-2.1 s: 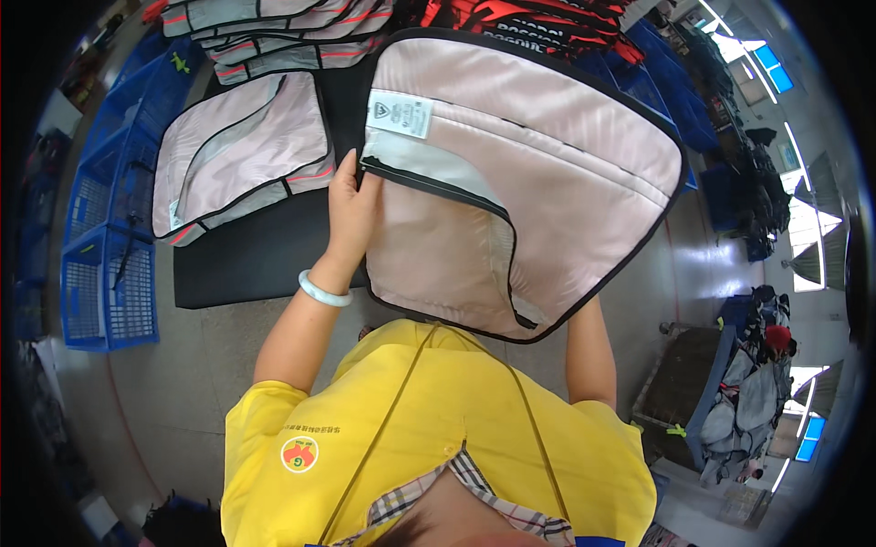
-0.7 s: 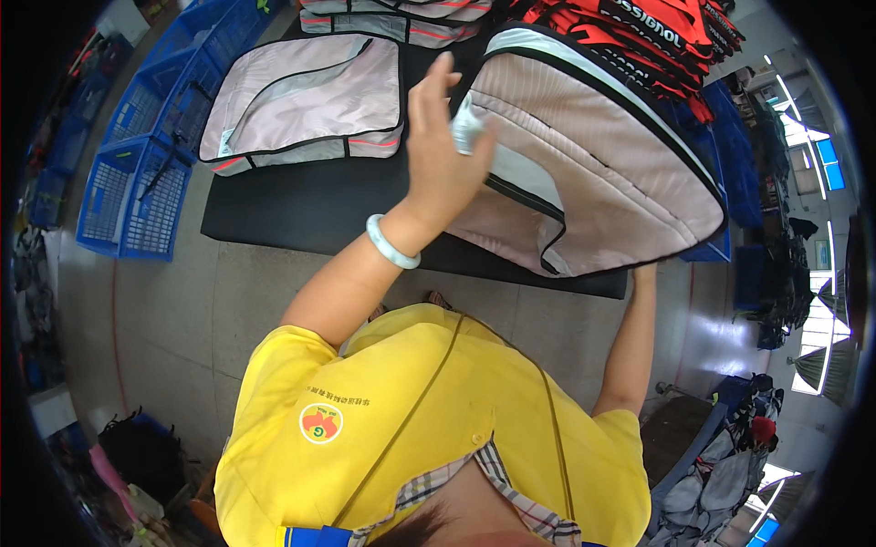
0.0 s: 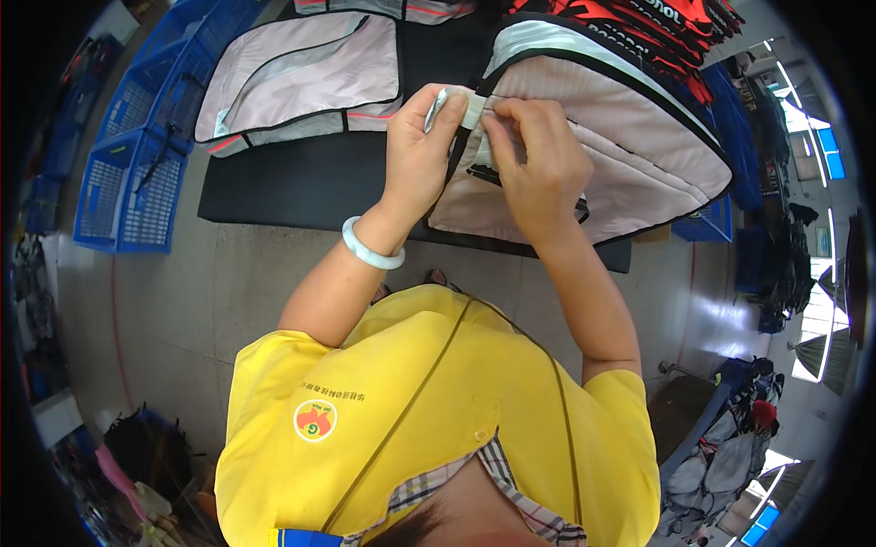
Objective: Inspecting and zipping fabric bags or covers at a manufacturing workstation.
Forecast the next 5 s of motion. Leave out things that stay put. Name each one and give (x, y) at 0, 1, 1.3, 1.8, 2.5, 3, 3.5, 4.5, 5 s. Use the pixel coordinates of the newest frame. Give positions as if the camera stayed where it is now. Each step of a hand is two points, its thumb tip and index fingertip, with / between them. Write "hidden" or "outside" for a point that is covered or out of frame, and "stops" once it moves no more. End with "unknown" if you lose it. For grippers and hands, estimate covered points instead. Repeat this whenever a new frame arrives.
pink and grey fabric bag with black trim: (602, 144) (587, 152) (595, 152) (596, 159) (564, 151) (569, 135) (580, 124) (570, 131) (591, 191)
black thread snips on a cord: hidden hidden hidden hidden (449, 287) (467, 240) (500, 155) (511, 164) hidden
left hand: (460, 95)/(472, 101) (450, 132)/(463, 136) (450, 121)/(461, 127) (435, 121)/(440, 137) (413, 95)/(428, 112) (425, 91)/(445, 97) (451, 97)/(475, 111) (455, 100)/(478, 118) (433, 160)/(443, 185)
right hand: (490, 125)/(504, 117) (478, 170)/(482, 167) (478, 154)/(481, 139) (458, 174)/(453, 140) (428, 302)/(431, 280) (526, 276)/(517, 258) (516, 166)/(527, 158) (521, 178)/(533, 170) (690, 193)/(697, 162)

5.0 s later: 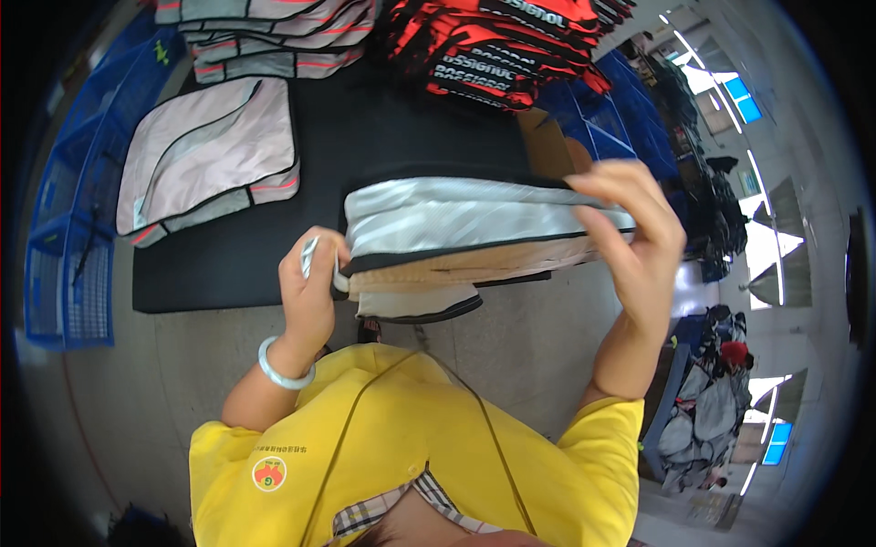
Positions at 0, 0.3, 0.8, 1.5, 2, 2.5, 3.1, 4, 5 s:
pink and grey fabric bag with black trim: (479, 239) (468, 259) (483, 263) (484, 253) (438, 209) (483, 182) (476, 179) (400, 164) (527, 204)
left hand: (329, 238)/(344, 258) (324, 257)/(342, 277) (321, 258)/(335, 278) (332, 361)/(346, 317) (291, 298)/(244, 272) (341, 160)/(290, 116) (315, 170)/(269, 139) (579, 246)/(595, 241) (574, 220)/(582, 226)
right hand: (580, 215)/(582, 185) (524, 225)/(522, 187) (598, 194)/(616, 200) (696, 187)/(692, 182) (594, 263)/(599, 252) (580, 220)/(611, 220) (573, 224)/(594, 222) (502, 280)/(499, 279) (554, 286)/(546, 275)

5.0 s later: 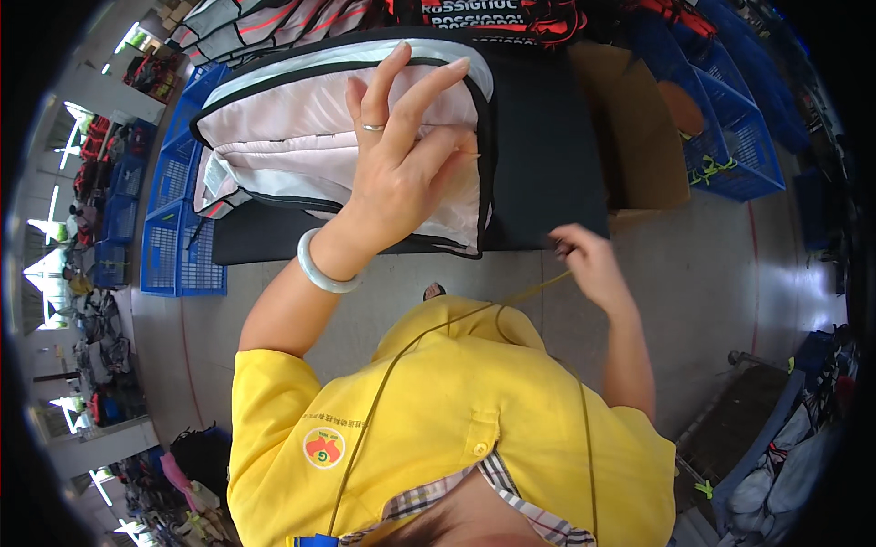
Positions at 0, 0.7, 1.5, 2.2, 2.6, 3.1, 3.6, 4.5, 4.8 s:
pink and grey fabric bag with black trim: (335, 144) (324, 144) (330, 149) (325, 150) (330, 143) (333, 144) (347, 140) (374, 133) (464, 157)
black thread snips on a cord: (563, 248) (507, 142) (488, 117) (530, 143) (512, 151) (512, 148) (588, 175) hidden hidden
left hand: (458, 144)/(453, 148) (451, 146)/(467, 104) (449, 123)/(465, 89) (451, 110)/(449, 96) (475, 106)/(458, 105) (480, 113)/(469, 111) (316, 223)/(316, 222) (432, 171)/(425, 160) (444, 221)/(457, 186)
right hand: (563, 254)/(552, 238) (512, 148)/(525, 137) (510, 128)/(508, 104) (521, 153)/(534, 131) (505, 160)/(524, 144) (504, 156)/(523, 144) (575, 183)/(578, 173) (520, 126)/(523, 129) (535, 132)/(530, 138)

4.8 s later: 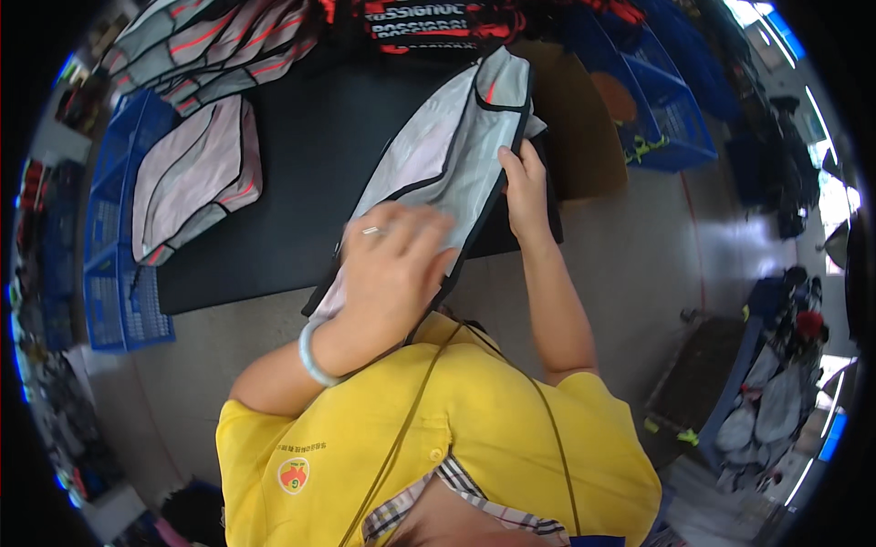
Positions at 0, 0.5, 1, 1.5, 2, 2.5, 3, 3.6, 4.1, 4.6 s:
pink and grey fabric bag with black trim: (435, 178) (390, 201) (350, 220) (363, 229) (365, 232) (370, 241) (367, 233) (402, 238) (397, 236) (392, 243)
black thread snips on a cord: hidden hidden hidden hidden hidden hidden hidden hidden (548, 292) (471, 191)
left hand: (430, 250)/(447, 215) (315, 220)/(300, 204) (334, 143)/(342, 160) (369, 154)/(388, 152) (388, 172)/(400, 171) (390, 175)/(401, 174) (371, 153)/(358, 116) (431, 191)/(437, 168) (435, 157)/(428, 154) (442, 161)/(438, 166)
right hand: (501, 144)/(494, 149) (462, 119)/(446, 115) (436, 196)/(439, 182) (417, 175)/(417, 145) (427, 172)/(429, 161) (422, 213)/(429, 172) (491, 280)/(478, 282) (484, 350)/(502, 337) (552, 303)/(551, 287) (464, 199)/(480, 184)

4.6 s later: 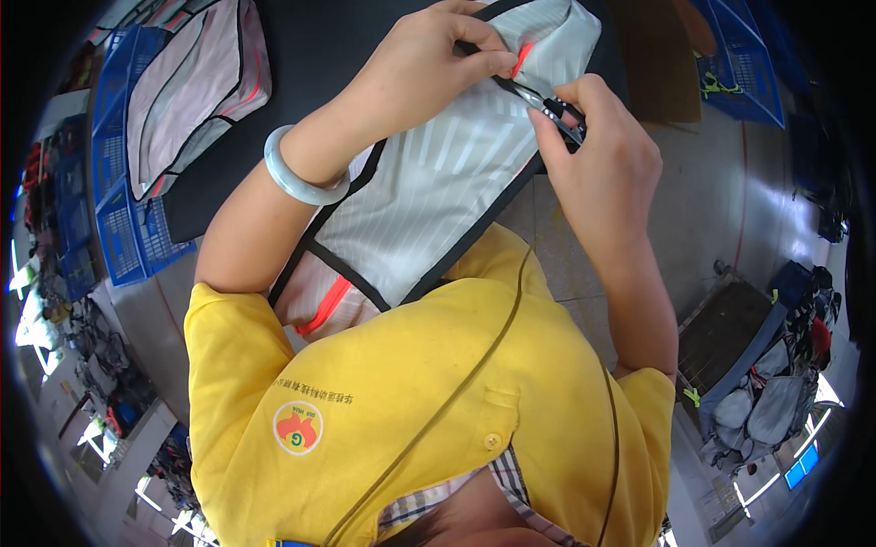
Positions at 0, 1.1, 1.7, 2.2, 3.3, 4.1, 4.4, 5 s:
pink and grey fabric bag with black trim: (438, 178) (431, 166) (432, 174) (424, 179) (416, 182) (415, 188) stops
black thread snips on a cord: (552, 109) (646, 126) (532, 68) (549, 62) (503, 88) (500, 81) (553, 75) (573, 83)
left hand: (514, 62)/(507, 66) (420, 34)/(431, 22) (461, 71)/(466, 67) (459, 70)/(467, 61) (450, 61)/(474, 60) (453, 69)/(473, 71) (460, 69)/(467, 62) (465, 88)/(463, 74)
right hand: (540, 117)/(566, 104) (615, 121)/(589, 110) (490, 71)/(503, 55) (503, 64)/(503, 65) (486, 96)/(506, 73) (497, 88)/(507, 75) (529, 67)/(547, 59) (503, 90)/(510, 85)

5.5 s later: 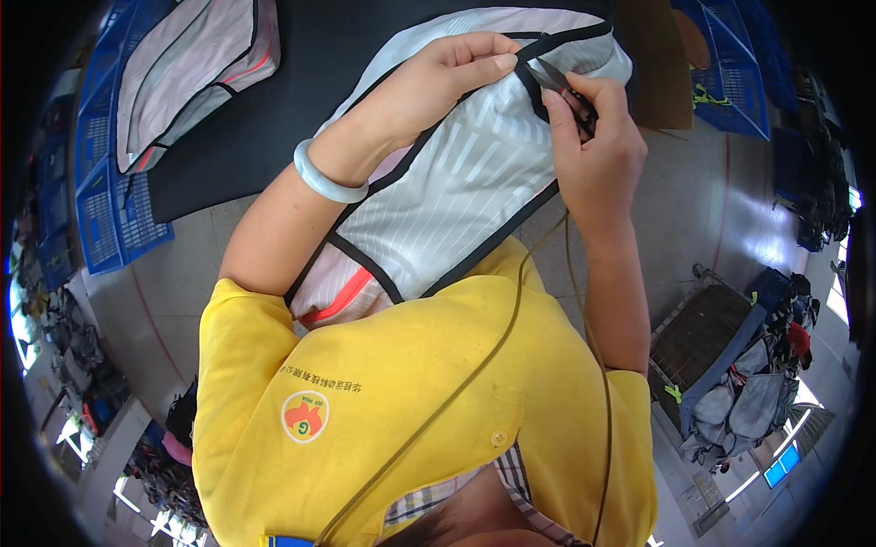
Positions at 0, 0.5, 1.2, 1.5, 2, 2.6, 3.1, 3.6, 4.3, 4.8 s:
pink and grey fabric bag with black trim: (458, 167) (458, 166) (460, 163) (458, 171) (437, 121) (503, 85) (502, 103) (501, 113) (512, 103) (487, 112)
black thread snips on a cord: (565, 93) (572, 89) (570, 96) (612, 106) (615, 210) (612, 194) (607, 212) (605, 215) (509, 142) (466, 152)
left hand: (515, 61)/(534, 67) (517, 65)/(533, 69) (514, 63)/(531, 65) (502, 79)/(511, 63) (331, 144)/(304, 156) (459, 189)/(450, 145) (434, 187)/(418, 152) (447, 183)/(433, 181) (473, 184)/(465, 166) (458, 187)/(449, 167)
right hand: (546, 96)/(570, 86) (556, 94)/(579, 84) (552, 103)/(571, 90) (577, 105)/(595, 96) (585, 194)/(594, 164) (576, 190)/(576, 140) (570, 207)/(571, 155) (567, 212)/(571, 158) (528, 143)/(530, 119) (487, 136)/(485, 129)

